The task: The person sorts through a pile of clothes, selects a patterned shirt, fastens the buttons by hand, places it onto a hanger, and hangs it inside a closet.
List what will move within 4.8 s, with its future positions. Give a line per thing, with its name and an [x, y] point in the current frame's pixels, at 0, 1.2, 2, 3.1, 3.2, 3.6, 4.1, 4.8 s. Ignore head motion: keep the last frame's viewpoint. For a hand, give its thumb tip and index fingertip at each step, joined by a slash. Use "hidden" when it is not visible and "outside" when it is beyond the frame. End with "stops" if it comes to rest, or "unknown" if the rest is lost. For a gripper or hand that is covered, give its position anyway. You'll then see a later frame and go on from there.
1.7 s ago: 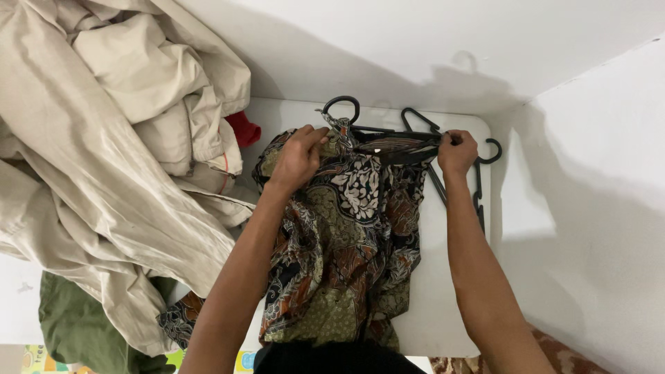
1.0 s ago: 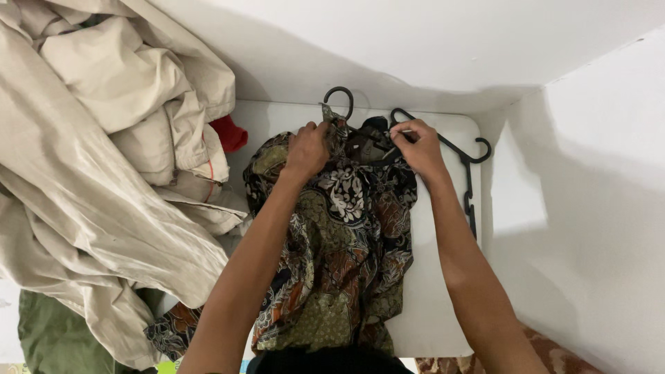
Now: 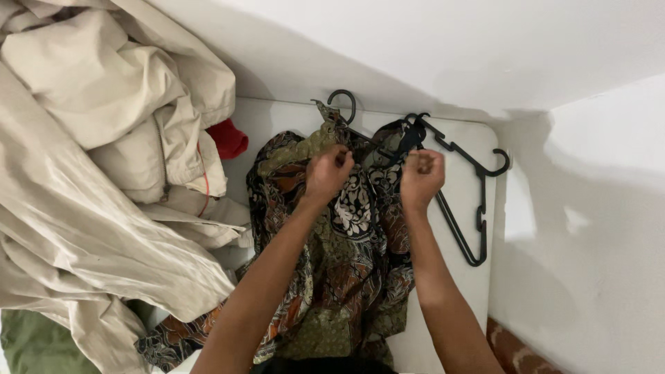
left hand: [350, 154]/[343, 148] [361, 151]/[355, 146] [371, 165]/[373, 156] [370, 169]/[369, 161] [368, 167]/[368, 161] [365, 170]/[366, 166] [369, 180]/[371, 172] [367, 175]/[369, 168]
right hand: [412, 152]/[421, 149] [386, 162]/[391, 165] [378, 164]/[379, 159] [381, 167]/[380, 157] [377, 170]/[378, 158] [381, 170]/[384, 162] [381, 168]/[374, 168] [382, 176]/[377, 174]

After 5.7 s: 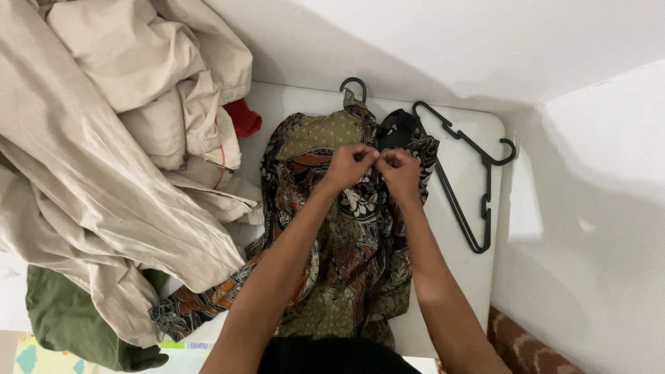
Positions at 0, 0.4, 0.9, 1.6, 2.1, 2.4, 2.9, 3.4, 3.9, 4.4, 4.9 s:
left hand: [374, 154]/[374, 151] [368, 150]/[367, 150] [370, 160]/[369, 154] [359, 141]/[358, 136] [367, 128]/[361, 122] [369, 134]/[366, 131] [371, 146]/[370, 145] [371, 145]/[371, 140] stops
right hand: [377, 156]/[380, 160] [376, 158]/[374, 157] [385, 154]/[380, 156] [400, 144]/[399, 145] [403, 145]/[405, 143] [402, 147]/[403, 146] [381, 140]/[380, 141] [381, 147]/[380, 153] [385, 146]/[384, 149] [383, 149]/[381, 144] [381, 152]/[383, 144]

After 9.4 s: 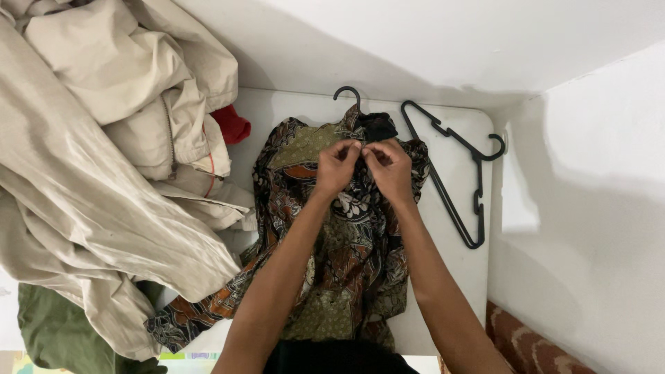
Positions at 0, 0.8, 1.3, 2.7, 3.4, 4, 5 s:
left hand: [358, 145]/[360, 144] [358, 151]/[360, 144] [359, 151]/[360, 145] [363, 150]/[363, 149] [364, 161]/[361, 149] [361, 158]/[361, 152] [361, 128]/[358, 114]
right hand: [366, 152]/[366, 149] [368, 149]/[369, 155] [365, 159]/[367, 154] [368, 158]/[369, 152] [372, 153]/[369, 154] [371, 154]/[369, 154] [386, 133]/[386, 116]

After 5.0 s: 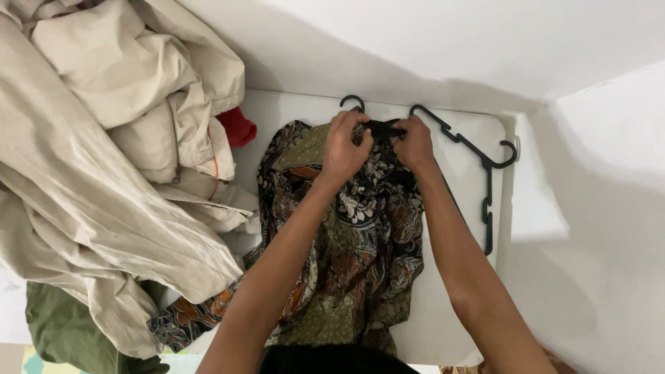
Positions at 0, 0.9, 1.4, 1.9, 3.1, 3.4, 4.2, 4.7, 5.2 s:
patterned batik shirt: [343, 231] [344, 231] [343, 234] [343, 239] [340, 245] [338, 248] [338, 267] stops
black plastic hanger: [361, 114] [365, 120] [365, 120] [365, 120] [367, 135] [367, 151] hidden hidden hidden
left hand: [367, 132]/[364, 118] [370, 167]/[376, 141] [369, 175]/[369, 150] [361, 184]/[370, 177] [353, 148]/[349, 134] [350, 165]/[347, 155] [341, 202]/[347, 185] [333, 238]/[348, 215] [347, 214]/[338, 224]
right hand: [393, 137]/[393, 120] [391, 148]/[384, 138] [392, 142]/[388, 134] [357, 154]/[365, 149] [346, 191]/[346, 177] [385, 152]/[386, 137] [375, 193]/[374, 179] [380, 215]/[376, 210] [373, 209]/[373, 205]

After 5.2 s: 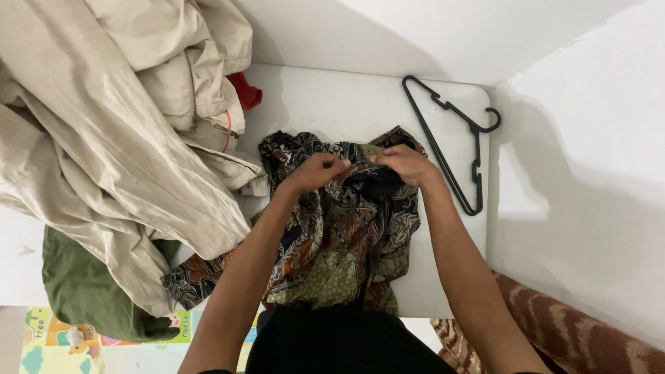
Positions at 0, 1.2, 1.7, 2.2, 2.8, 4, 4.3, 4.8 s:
patterned batik shirt: [341, 218] [338, 221] [338, 223] [336, 221] [339, 225] [359, 325] outside outside
black plastic hanger: hidden hidden hidden hidden [370, 134] [534, 281] outside outside
left hand: [348, 166]/[340, 179] [343, 169]/[350, 151] [330, 157]/[330, 153] [318, 155]/[313, 154] [328, 148]/[328, 136] [425, 276]/[413, 240] outside/[499, 350] outside
right hand: [372, 163]/[371, 163] [367, 166]/[362, 153] [387, 159]/[379, 148] [364, 187]/[353, 177] [377, 146]/[377, 145] [519, 288]/[520, 280] outside outside

